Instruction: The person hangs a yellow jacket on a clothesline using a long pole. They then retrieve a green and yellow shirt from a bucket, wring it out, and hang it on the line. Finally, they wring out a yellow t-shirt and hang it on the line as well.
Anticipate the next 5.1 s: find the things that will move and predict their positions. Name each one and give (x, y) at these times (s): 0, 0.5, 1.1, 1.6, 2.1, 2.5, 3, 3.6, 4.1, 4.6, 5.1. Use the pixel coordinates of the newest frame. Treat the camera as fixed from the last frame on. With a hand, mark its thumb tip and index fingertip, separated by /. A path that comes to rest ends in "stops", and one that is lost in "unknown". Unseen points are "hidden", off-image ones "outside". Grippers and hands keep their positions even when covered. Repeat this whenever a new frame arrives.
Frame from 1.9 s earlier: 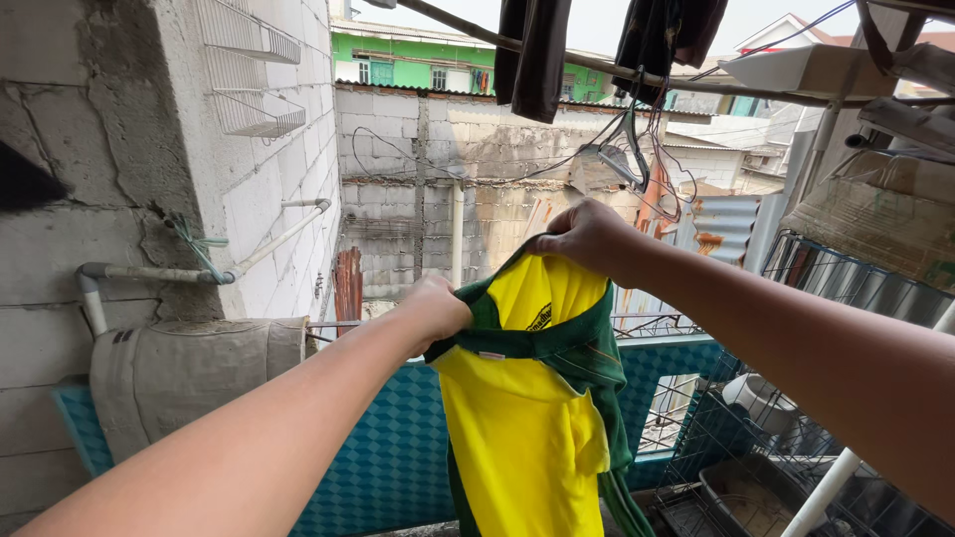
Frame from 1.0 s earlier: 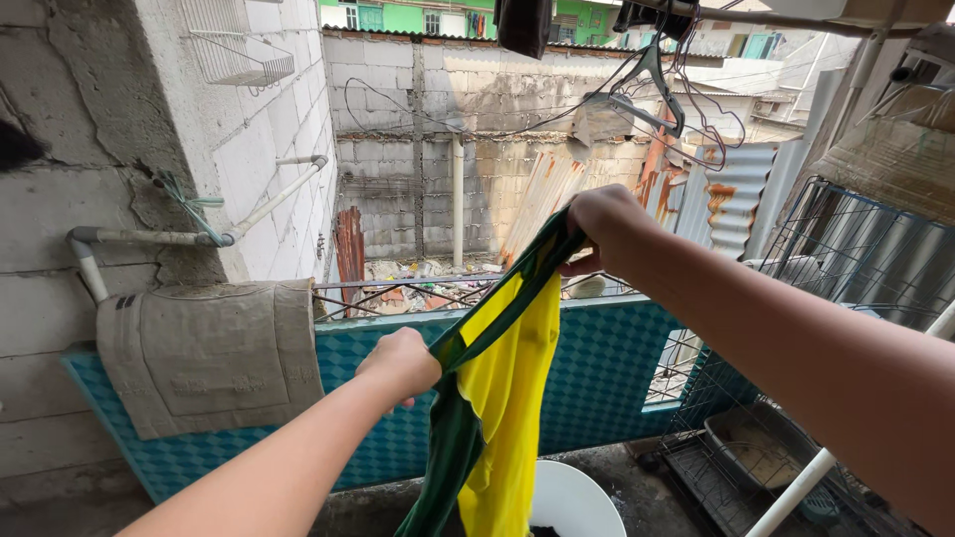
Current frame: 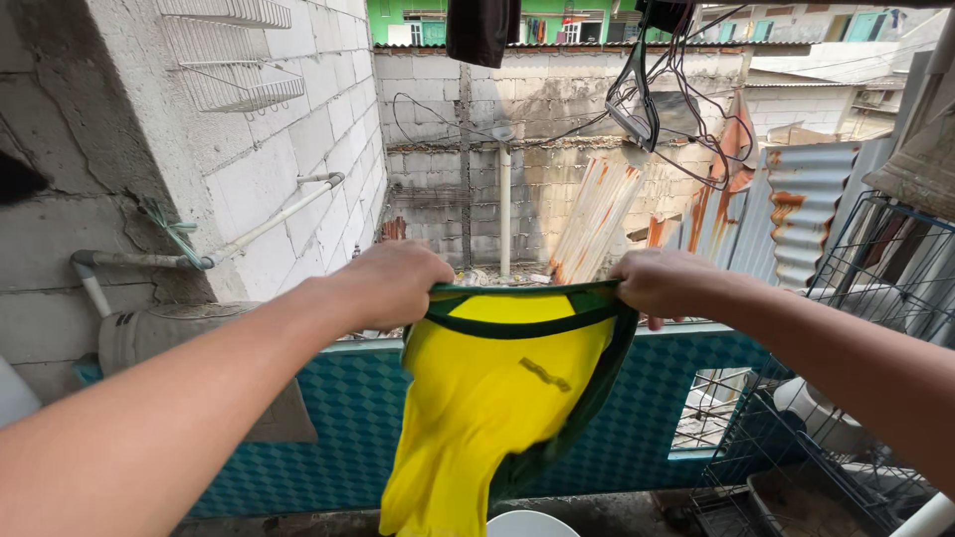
yellow shirt with green sleeves: (492, 395) (527, 372) (522, 396) (557, 371) (538, 366) (521, 338) (535, 326) (555, 310) (537, 305) (530, 296) (543, 304)
purple wire hanger: (698, 119) (698, 119) (698, 119) (698, 119) (698, 119) (698, 119) (698, 119) (715, 80) (730, 73) (781, 51) (833, 193)
left hand: (409, 295)/(430, 298) (408, 229)/(407, 234) (414, 328)/(414, 330) (488, 215)/(497, 243) (512, 216)/(505, 235) (550, 215)/(536, 235) (567, 188)/(556, 211) (571, 151)/(560, 175) (556, 146)/(546, 168) (536, 136)/(530, 159) (543, 151)/(542, 159)
right hand: (633, 291)/(617, 306) (621, 274)/(585, 262) (601, 308)/(591, 310) (633, 258)/(627, 255) (633, 264)/(632, 258) (695, 148)/(703, 143) (699, 121)/(697, 127) (686, 128)/(699, 119) (730, 104)/(735, 104) (794, 82)/(793, 98) (856, 154)/(850, 179)

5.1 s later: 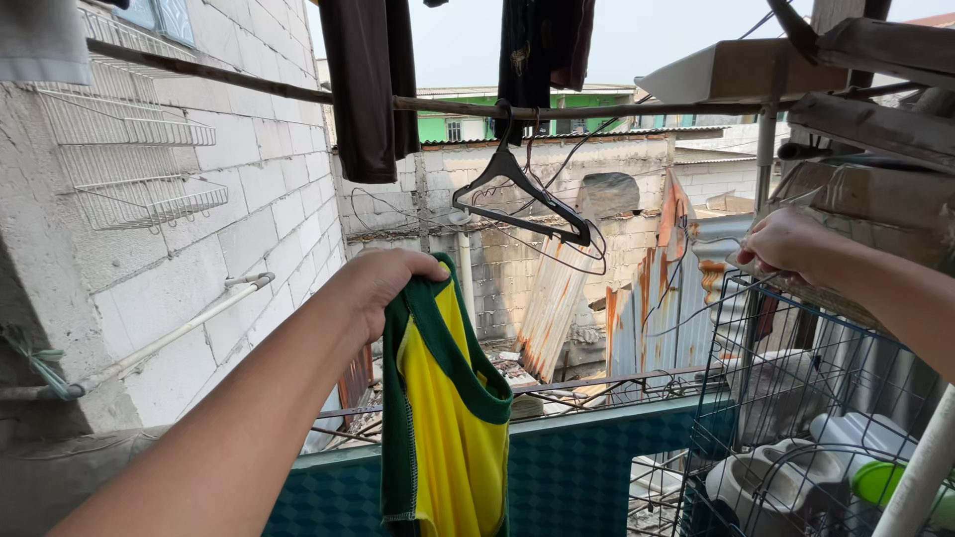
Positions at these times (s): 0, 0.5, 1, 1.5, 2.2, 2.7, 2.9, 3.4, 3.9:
yellow shirt with green sleeves: (448, 418) (428, 446) (322, 491) (249, 524) (289, 532) (282, 519) (288, 505) (311, 501) (312, 507)
purple wire hanger: (701, 291) (573, 334) (391, 357) (186, 453) (308, 385) (342, 349) (325, 354) (267, 309) (165, 341)
left hand: (437, 268)/(438, 275) (382, 321)/(379, 306) (308, 336)/(325, 318) (272, 319)/(278, 329) (303, 321)/(316, 338) (326, 286)/(355, 294) (337, 282)/(362, 295) (268, 282)/(277, 299) (232, 297)/(226, 309)
right hand: (741, 242)/(743, 264) (737, 247)/(721, 273) (681, 238)/(658, 274) (583, 293)/(559, 330) (637, 270)/(615, 304) (646, 286)/(596, 312) (521, 345)/(493, 380) (493, 369)/(485, 380) (495, 330)/(479, 306)

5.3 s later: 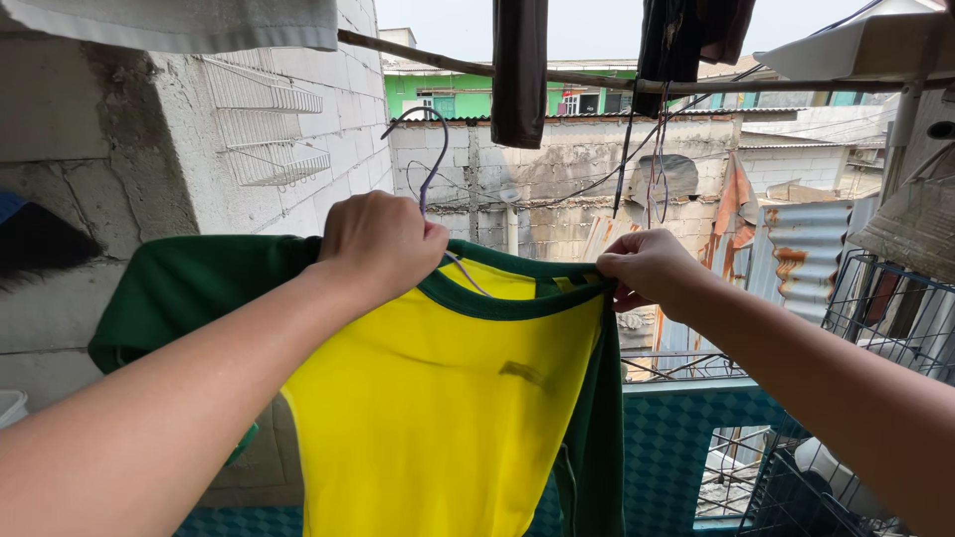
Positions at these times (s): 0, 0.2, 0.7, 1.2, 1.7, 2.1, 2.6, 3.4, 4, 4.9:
yellow shirt with green sleeves: (433, 403) (483, 412) (526, 397) (511, 418) (562, 402) (558, 413) (602, 410) (564, 428) (531, 445) (512, 423)
purple wire hanger: (440, 261) (469, 247) (464, 230) (517, 245) (550, 220) (569, 238) (609, 219) (552, 246) (507, 252) (535, 263)
left hand: (429, 226)/(403, 249) (469, 222)/(450, 253) (468, 217)/(472, 227) (531, 224)/(518, 248) (478, 253)/(464, 262) (511, 254)/(513, 267) (433, 303)/(433, 286) (543, 253)/(526, 271) (492, 255)/(475, 266) (534, 258)/(510, 282)
right hand: (598, 262)/(597, 271) (560, 257)/(567, 252) (601, 241)/(629, 200) (580, 264)/(602, 277) (621, 218)/(636, 234) (624, 244)/(628, 252) (665, 221)/(665, 224) (616, 256)/(609, 249) (712, 359)/(712, 356) (637, 321)/(629, 309)

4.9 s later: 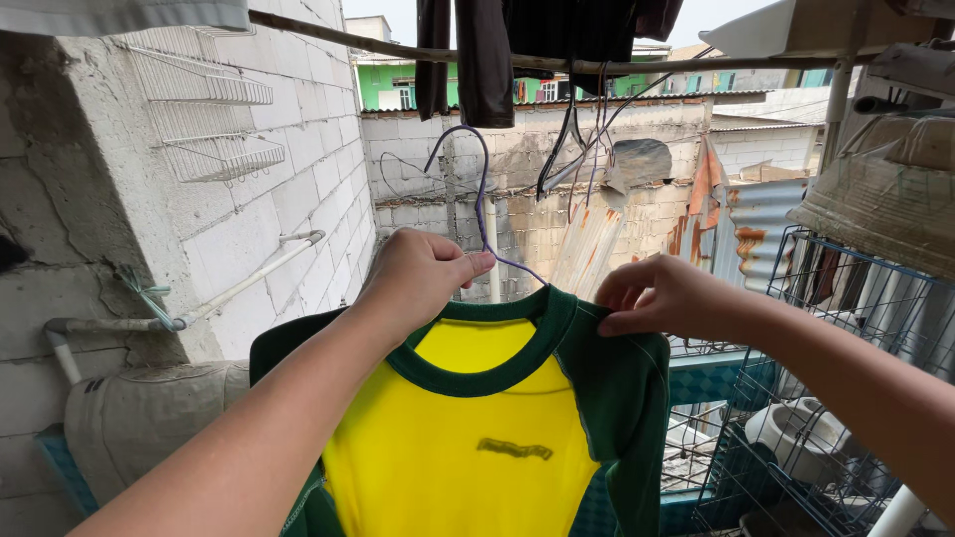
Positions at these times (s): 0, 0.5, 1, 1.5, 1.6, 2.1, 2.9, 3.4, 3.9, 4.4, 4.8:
yellow shirt with green sleeves: (470, 440) (498, 430) (549, 424) (621, 407) (637, 407) (616, 386) (462, 308) (460, 333) (542, 339) (623, 346) (641, 339)
purple wire hanger: (492, 265) (507, 254) (597, 259) (653, 249) (661, 245) (648, 217) (515, 57) (506, 87) (582, 79) (673, 77) (714, 82)
long white pole: (900, 510) (900, 510) (900, 510) outside outside (918, 304) (612, 270) (575, 297) (622, 319) (711, 331) (737, 337)
left hand: (491, 260)/(467, 287) (509, 249)/(485, 277) (599, 256)/(578, 276) (656, 247)/(638, 260) (665, 245)/(645, 259) (647, 216)/(632, 227) (513, 47)/(495, 48) (492, 106)/(492, 96) (559, 86)/(572, 63) (653, 336)/(656, 292) (718, 438)/(695, 425)
right hand: (605, 325)/(598, 311) (616, 294)/(615, 289) (823, 331)/(836, 320) outside outside (856, 299)/(847, 298) (559, 318)/(562, 283) (533, 314)/(552, 296) (575, 305)/(600, 292) (653, 300)/(679, 278) (684, 317)/(709, 297)

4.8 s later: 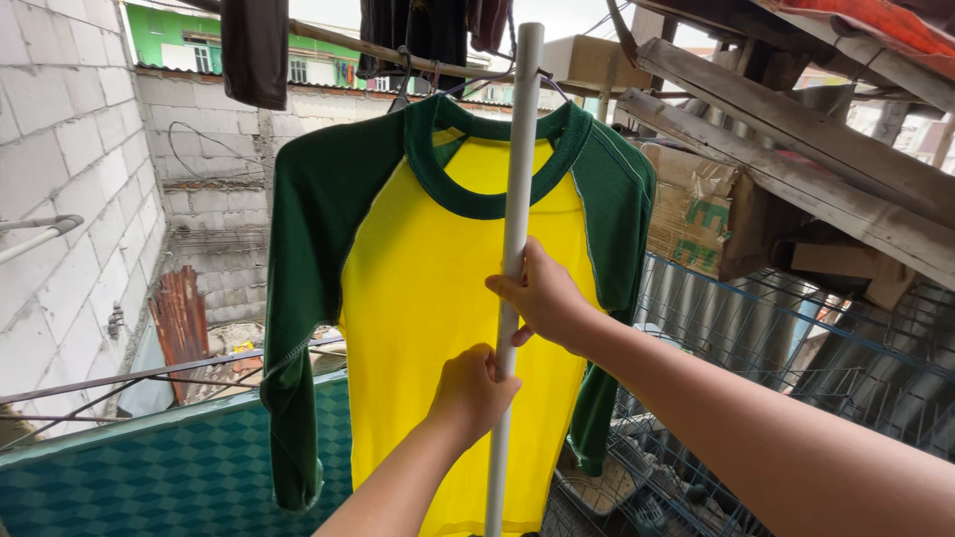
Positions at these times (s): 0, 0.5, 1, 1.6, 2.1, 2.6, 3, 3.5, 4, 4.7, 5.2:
yellow shirt with green sleeves: (455, 306) (451, 293) (485, 229) (607, 116) (754, 68) hidden hidden hidden hidden hidden hidden
purple wire hanger: (504, 82) (479, 80) hidden hidden hidden hidden hidden hidden hidden hidden hidden
long white pole: (512, 291) (486, 309) (510, 291) (588, 225) (774, 248) hidden hidden hidden hidden hidden hidden
left hand: (516, 382)/(500, 375) (510, 382)/(501, 386) (527, 315)/(515, 310) (527, 251)/(537, 252) (710, 467)/(690, 488) outside unknown
right hand: (487, 284)/(506, 266) (531, 373)/(525, 367) (488, 434)/(489, 411) (553, 307)/(555, 273) (719, 271)/(724, 224) unknown

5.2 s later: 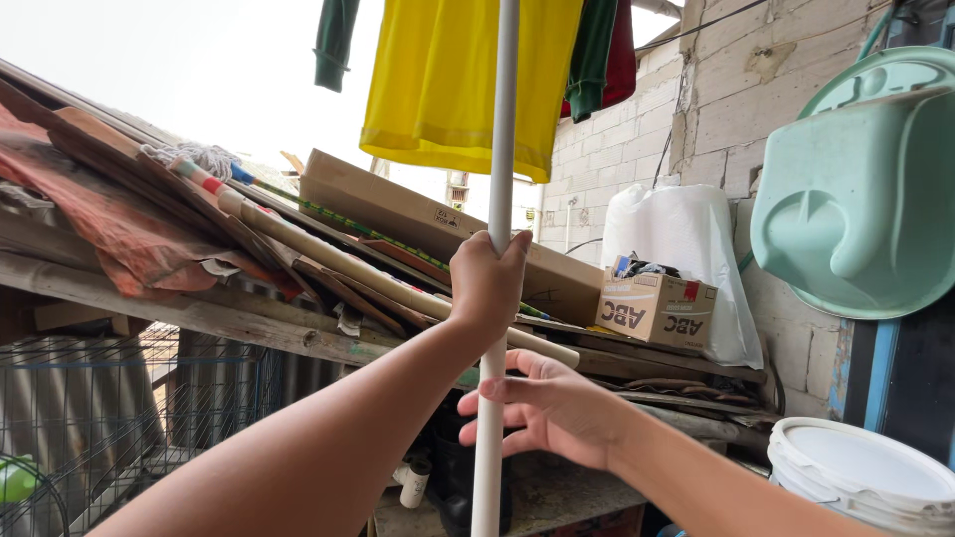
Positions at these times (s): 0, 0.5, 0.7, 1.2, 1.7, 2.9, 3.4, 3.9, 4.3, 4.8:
yellow shirt with green sleeves: (477, 67) (528, 36) (536, 2) outside outside outside outside outside hidden hidden
long white pole: (498, 246) (542, 246) (561, 219) (551, 153) (507, 150) (508, 175) (461, 166) (406, 231) (350, 310) (342, 380)
left hand: (526, 231)/(508, 265) (530, 167)/(526, 197) (506, 192)/(477, 199) (427, 198)/(390, 194) (402, 191)/(358, 177) (412, 216)/(371, 200) (392, 229)/(345, 208) (318, 310)/(273, 289) (269, 394)/(222, 359) (216, 459)/(169, 433)
right hand: (488, 385)/(483, 370) (517, 279)/(526, 298) (538, 192)/(543, 207) (518, 53)/(530, 66) (479, 71)/(489, 84) (483, 110)/(493, 124) (433, 165)/(442, 176) (379, 256)/(389, 254) (321, 327)/(342, 333) (314, 410)/(333, 415)

